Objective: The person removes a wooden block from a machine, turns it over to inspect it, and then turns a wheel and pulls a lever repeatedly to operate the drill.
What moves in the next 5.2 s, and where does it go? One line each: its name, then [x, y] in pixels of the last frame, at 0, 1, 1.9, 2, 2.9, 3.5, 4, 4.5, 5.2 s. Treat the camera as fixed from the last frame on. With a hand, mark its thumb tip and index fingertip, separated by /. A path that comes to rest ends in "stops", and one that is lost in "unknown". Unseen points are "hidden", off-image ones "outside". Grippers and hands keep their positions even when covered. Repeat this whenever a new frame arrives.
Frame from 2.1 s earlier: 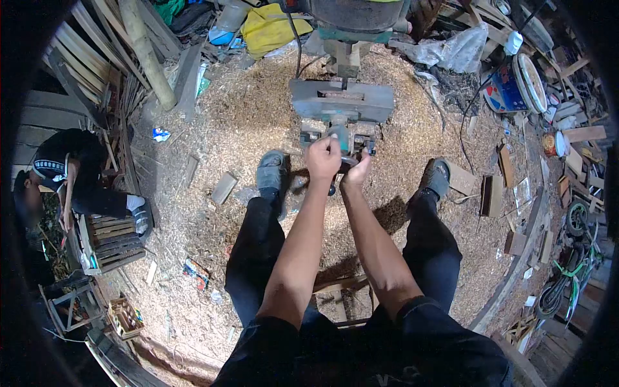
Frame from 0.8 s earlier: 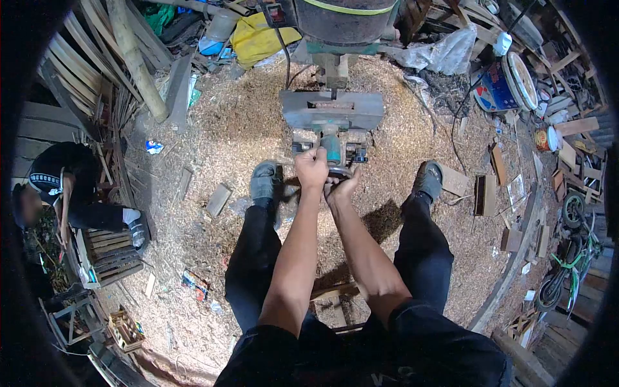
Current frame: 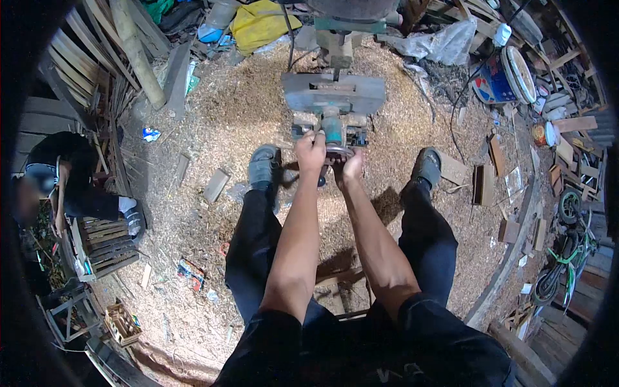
left hand: [321, 134]/[322, 145] [307, 252]/[315, 243] [280, 192]/[239, 139] [265, 101]/[226, 41] outside unknown
right hand: [357, 148]/[342, 146] [369, 238]/[361, 238] [481, 169]/[462, 163] [503, 127]/[483, 124] unknown

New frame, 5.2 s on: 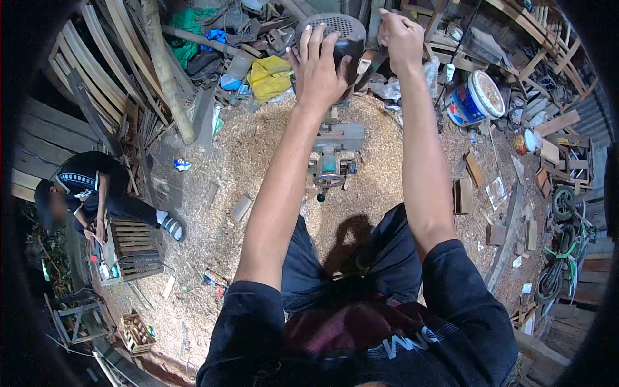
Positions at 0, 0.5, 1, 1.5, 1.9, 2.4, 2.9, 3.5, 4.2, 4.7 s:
long green feed lever with black grip: [379, 56] [378, 68] [382, 79] [379, 93] [377, 94] [378, 67] [372, 27] [369, 11] stops
left hand: [346, 58]/[337, 34] [348, 58]/[338, 35] [346, 62]/[338, 37] [345, 63]/[339, 39] [348, 63]/[339, 38] [347, 61]/[339, 34] [349, 48]/[338, 19] [322, 187]/[306, 163] [321, 194]/[313, 175] [315, 192]/[310, 171]
right hand: [384, 12]/[381, 30] [387, 28]/[384, 42] [391, 53]/[392, 73] [390, 91]/[395, 106] [389, 95]/[395, 111] [421, 29]/[389, 41] outside [336, 182]/[333, 166] [334, 176]/[337, 176] [335, 181]/[333, 173]

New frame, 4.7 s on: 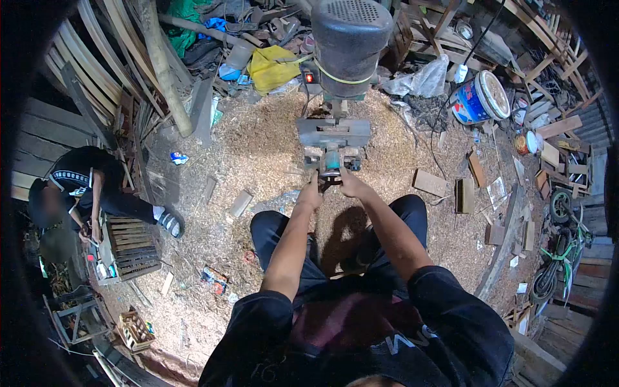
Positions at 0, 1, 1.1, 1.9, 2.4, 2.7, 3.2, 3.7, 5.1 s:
long green feed lever with black grip: [389, 5] [389, 5] outside [402, 21] [397, 24] [402, 18] [400, 21] [406, 33] [403, 71]
left hand: [320, 191]/[316, 169] [361, 13]/outside [362, 13]/outside [377, 29]/outside [352, 61]/[340, 18] [350, 67]/[342, 23] [351, 72]/[340, 13] unknown
right hand: [341, 179]/[338, 171] outside outside outside outside/[395, 10] outside/[402, 2] outside/[404, 10] [418, 13]/[418, 35] [429, 20]/[422, 42]

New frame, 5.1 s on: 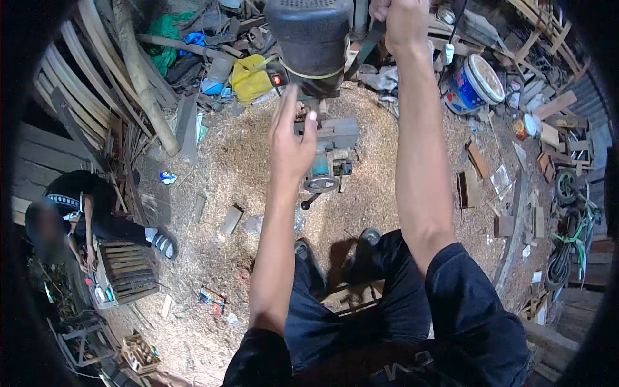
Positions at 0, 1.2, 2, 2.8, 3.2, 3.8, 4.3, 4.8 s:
long green feed lever with black grip: [372, 39] [371, 79] [355, 32] [355, 32] [355, 32] [355, 32] outside [377, 33]
left hand: [310, 114]/[297, 86] [305, 156]/[302, 138] [305, 196]/[300, 190] [299, 206]/[295, 207] [299, 114]/[284, 96] outside [340, 5]/outside [347, 83]/[313, 27]
right hand: outside [398, 74]/[399, 92] [340, 176]/[342, 168] [332, 188]/[334, 184] [364, 76]/[363, 73] outside outside outside

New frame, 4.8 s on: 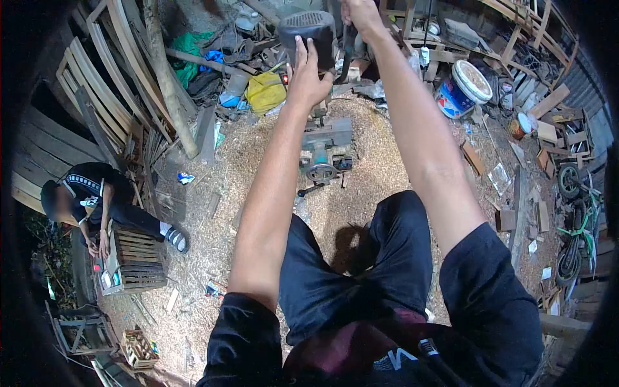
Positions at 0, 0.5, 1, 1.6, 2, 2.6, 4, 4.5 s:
long green feed lever with black grip: [349, 39] [350, 53] [351, 70] [354, 63] [343, 36] [343, 36] [345, 20] [351, 40]
left hand: [331, 72]/[307, 37] [329, 88]/[308, 59] [310, 100]/[308, 89] [297, 126]/[296, 117] [303, 163]/[301, 155] [303, 194]/[300, 191] [319, 46]/[308, 17] [326, 79]/[312, 45]
right hand: outside/[342, 7] [348, 15]/[349, 30] [355, 40]/[357, 55] [357, 37]/[351, 44] [346, 144]/[347, 142] [331, 182]/[337, 165] outside outside/[344, 10]

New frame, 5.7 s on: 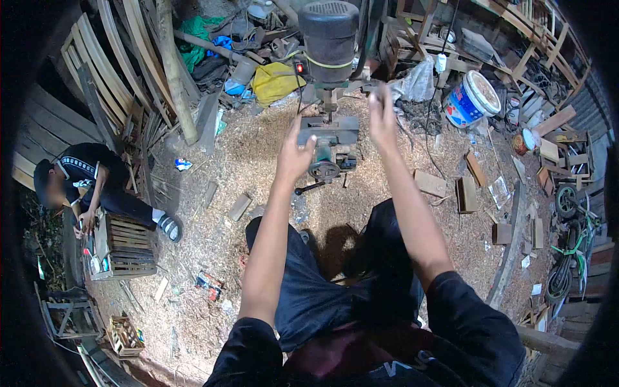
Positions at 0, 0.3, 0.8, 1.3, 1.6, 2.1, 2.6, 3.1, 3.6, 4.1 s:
long green feed lever with black grip: [368, 34] [368, 34] [368, 34] [368, 34] [368, 34] [368, 34] [368, 34] outside [367, 7] [379, 25]
left hand: [313, 137]/[298, 114] [308, 175]/[299, 160] [297, 198]/[294, 188] [300, 193]/[297, 193] [301, 191]/[297, 189] [305, 115]/[296, 105] [350, 26]/[338, 2] [351, 25]/[339, 3] [347, 35]/[337, 9] [345, 50]/[333, 21]
right hand: [372, 96]/[380, 86] [337, 174]/[338, 166] [329, 176]/[332, 162] [326, 175]/[331, 161] [327, 173]/[330, 161] [348, 121]/[348, 112] [374, 14]/[366, 22] outside outside outside/[372, 7]

